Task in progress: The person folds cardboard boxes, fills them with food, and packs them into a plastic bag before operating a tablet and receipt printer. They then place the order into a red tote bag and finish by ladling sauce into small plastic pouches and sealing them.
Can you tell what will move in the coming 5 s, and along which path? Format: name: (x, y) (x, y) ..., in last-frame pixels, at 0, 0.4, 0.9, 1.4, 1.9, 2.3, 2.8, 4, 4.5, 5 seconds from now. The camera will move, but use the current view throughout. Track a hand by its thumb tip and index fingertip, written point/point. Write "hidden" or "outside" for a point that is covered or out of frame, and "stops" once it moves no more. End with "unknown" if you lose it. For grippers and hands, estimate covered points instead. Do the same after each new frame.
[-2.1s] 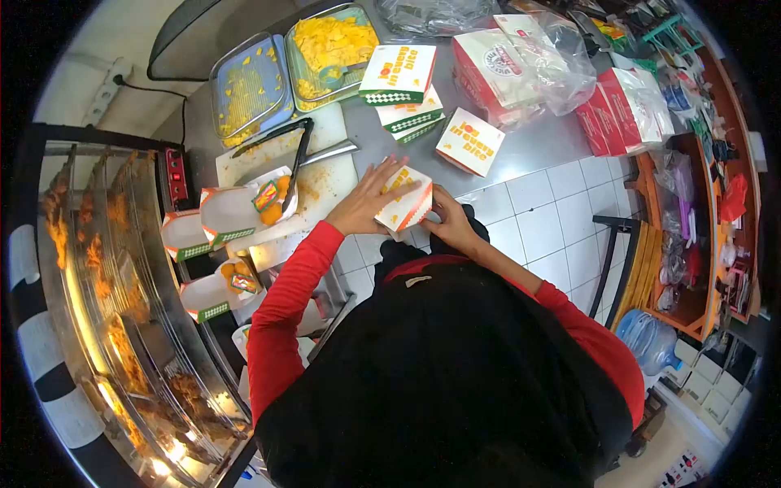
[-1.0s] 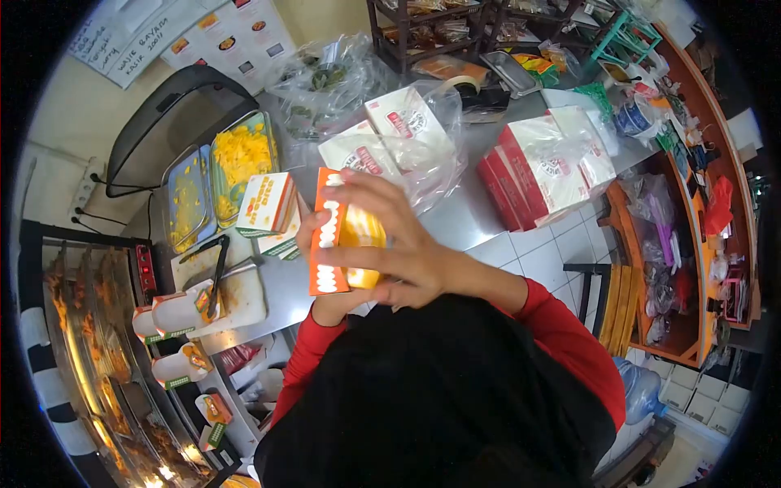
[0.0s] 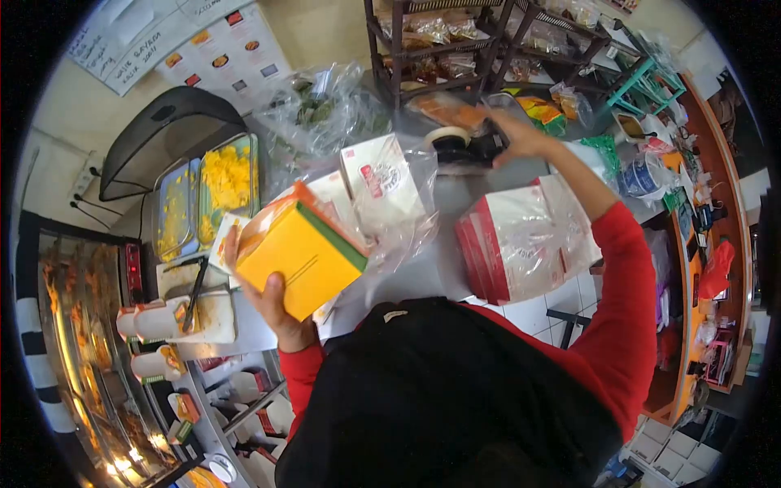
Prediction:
orange and white food box: (297, 254) (285, 223) (287, 216) (280, 243) (332, 233) (333, 270) (424, 199) (378, 155) stops
orange and white food box: (168, 320) (168, 320) (168, 320) (168, 320) (168, 320) (168, 320) (168, 320) (168, 320) (168, 320) (139, 316)
black tape dispenser: (464, 146) (436, 123) (443, 122) (427, 115) stops
black tongs: (195, 281) (195, 281) (195, 281) (195, 281) (195, 281) (195, 281) (195, 281) (195, 281) (175, 275) (192, 294)
left hand: (273, 275)/(238, 232) (275, 234)/(229, 231) (311, 216)/(260, 213) (280, 252)/(232, 258) (328, 263)/(303, 228) (340, 317)/(311, 304) (347, 284)/(306, 250) (262, 294)/(250, 286) (159, 326)/(148, 334) (129, 321)/(125, 323)
right hand: (495, 158)/(478, 115) (444, 159)/(451, 127) (441, 127)/(434, 132) (444, 162)/(438, 163) (419, 174)/(384, 119) (339, 295)/(327, 189) (449, 238)/(412, 190) (404, 207)/(392, 168) (177, 307)/(175, 298) (153, 293)/(154, 291)

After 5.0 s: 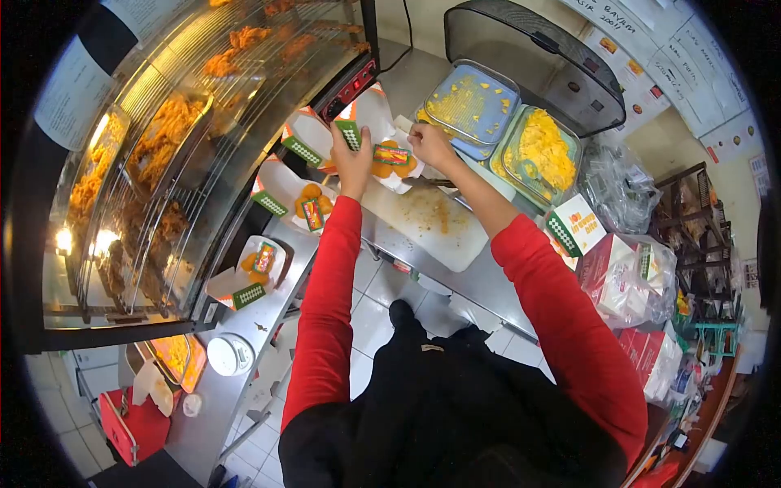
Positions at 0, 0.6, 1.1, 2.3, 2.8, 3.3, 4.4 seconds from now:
orange and white food box: (381, 140) (420, 147) (491, 251) (637, 321) (629, 294) (627, 286) (647, 331)
left hand: (367, 129)/(351, 123) (400, 118)/(385, 108) (515, 232)/(503, 201) (626, 360)/(656, 320) (612, 328)/(643, 312) (628, 310)/(632, 277) (650, 339)/(660, 310)
right hand: (411, 140)/(412, 139) (464, 155)/(464, 166) (483, 314)/(513, 268) (684, 358)/(685, 327) (657, 269)/(656, 267) (640, 301)/(643, 300) (658, 347)/(667, 333)

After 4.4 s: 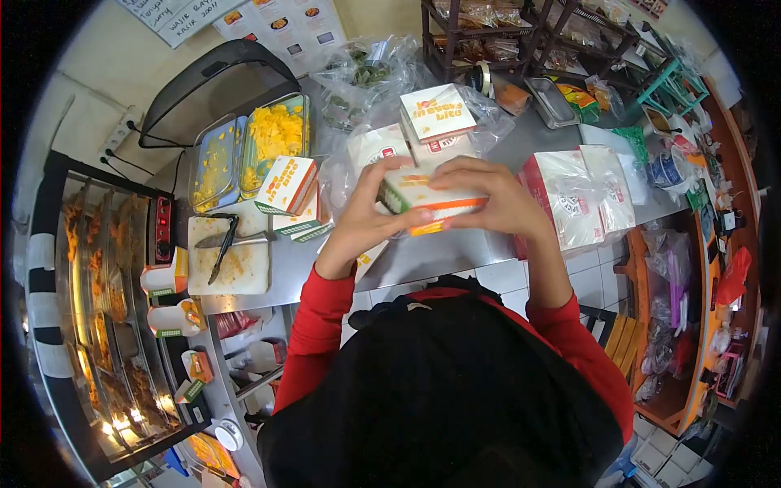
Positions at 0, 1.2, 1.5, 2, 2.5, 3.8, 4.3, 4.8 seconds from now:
orange and white food box: (430, 199) (457, 171) (449, 162) stops
orange and white food box: (165, 276) (165, 276) (165, 276) (165, 276) (165, 276) (169, 274) (197, 276) (331, 232)
clear plastic bag with boxes: (421, 146) (421, 146) (411, 167) (424, 164) stops
left hand: (421, 211)/(406, 164) (452, 233)/(453, 227) (459, 240)/(462, 236) (442, 159)/(441, 148) (347, 212)/(342, 202) (216, 353)/(217, 351) (186, 286)/(193, 279) (307, 235)/(284, 218)
right hand: (450, 207)/(447, 178) (478, 185)/(473, 147) (461, 190)/(455, 164) (519, 145)/(512, 129) (441, 184)/(422, 177) (180, 278)/(178, 273) (216, 317)/(202, 308) (347, 240)/(360, 220)

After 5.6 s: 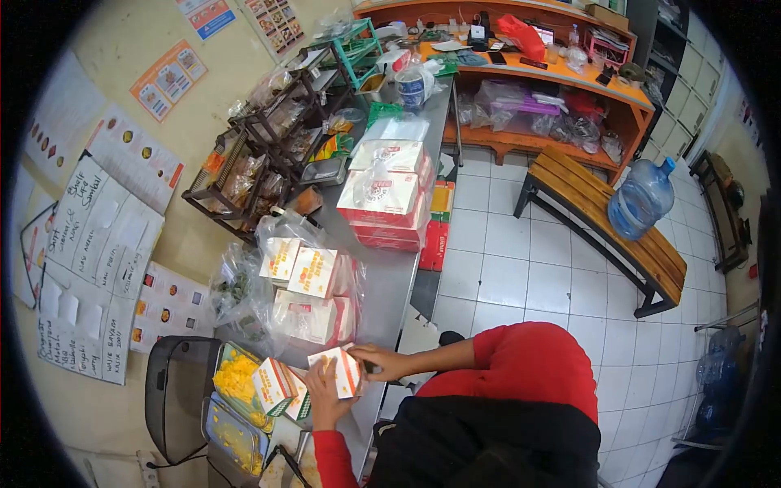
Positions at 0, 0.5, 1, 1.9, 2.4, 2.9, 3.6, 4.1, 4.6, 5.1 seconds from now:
orange and white food box: (334, 372) (314, 405) (266, 365) (263, 323) (273, 329) (313, 331) (272, 258) (268, 305) (287, 281) hidden
clear plastic bag with boxes: (311, 293) (311, 293) (311, 293) (311, 293) (311, 293) (311, 293) (315, 302) (296, 304) (331, 253) (441, 82)
left hand: (356, 397)/(334, 361) (354, 416)/(301, 390) (345, 382)/(275, 368) (289, 375)/(269, 401) (309, 353)/(291, 346) (344, 347)/(317, 343) (288, 331)/(274, 333) (224, 318)/(214, 311) (257, 304)/(243, 313) (504, 87)/(495, 78)
right hand: (362, 375)/(345, 355) (345, 420)/(327, 404) (334, 392)/(270, 356) (314, 235)/(315, 232) (318, 193)/(318, 197) (329, 328)/(340, 311) (297, 261)/(280, 237) (286, 323)/(272, 311) (287, 311)/(282, 302) (470, 54)/(466, 50)

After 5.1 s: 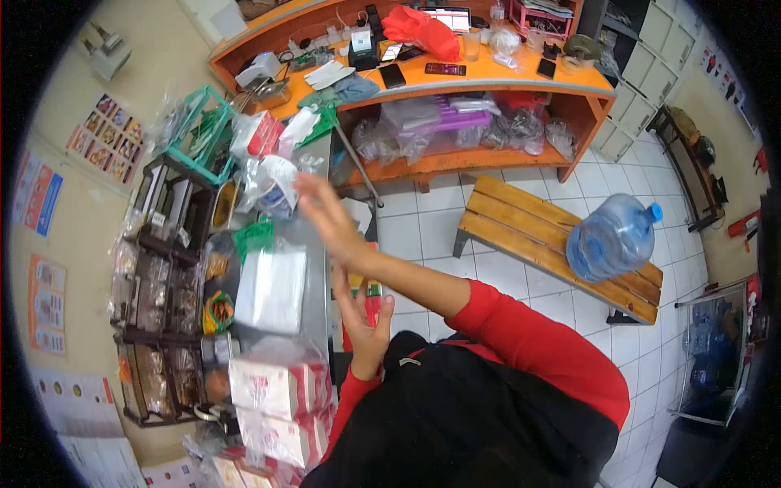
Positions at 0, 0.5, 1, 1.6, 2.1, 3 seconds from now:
red tote bag: (421, 32) (397, 18) (436, 34) (432, 34) (430, 29) (411, 16)
left hand: (373, 291)/(353, 265) (348, 112)/(352, 110) (418, 21)/(411, 13) (403, 18)/(405, 11) (401, 13)/(404, 8) outside/(374, 1)
right hand: (299, 206)/(294, 185) (398, 11)/(395, 13) (442, 41)/(435, 19) (436, 39)/(429, 40) (433, 34)/(429, 38) (435, 26)/(427, 26)

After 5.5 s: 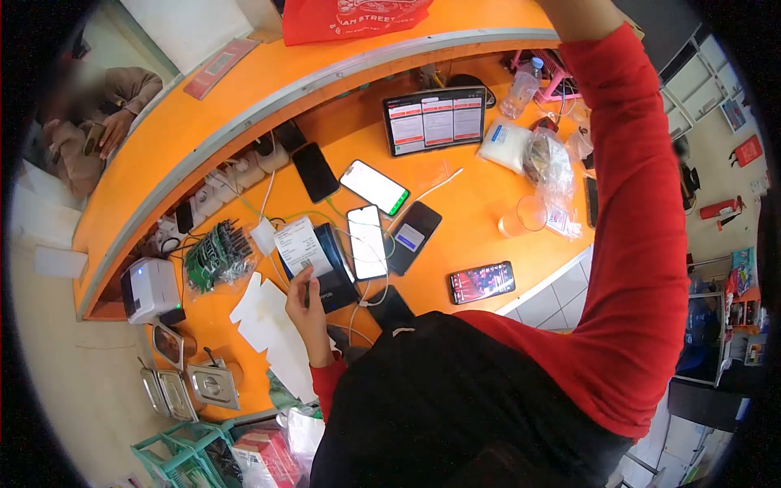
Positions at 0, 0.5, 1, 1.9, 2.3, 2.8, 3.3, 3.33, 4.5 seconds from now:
printed paper receipt: (301, 248) (301, 248) (301, 248) (301, 248) (301, 248) (298, 241) (316, 312) (328, 311) outside

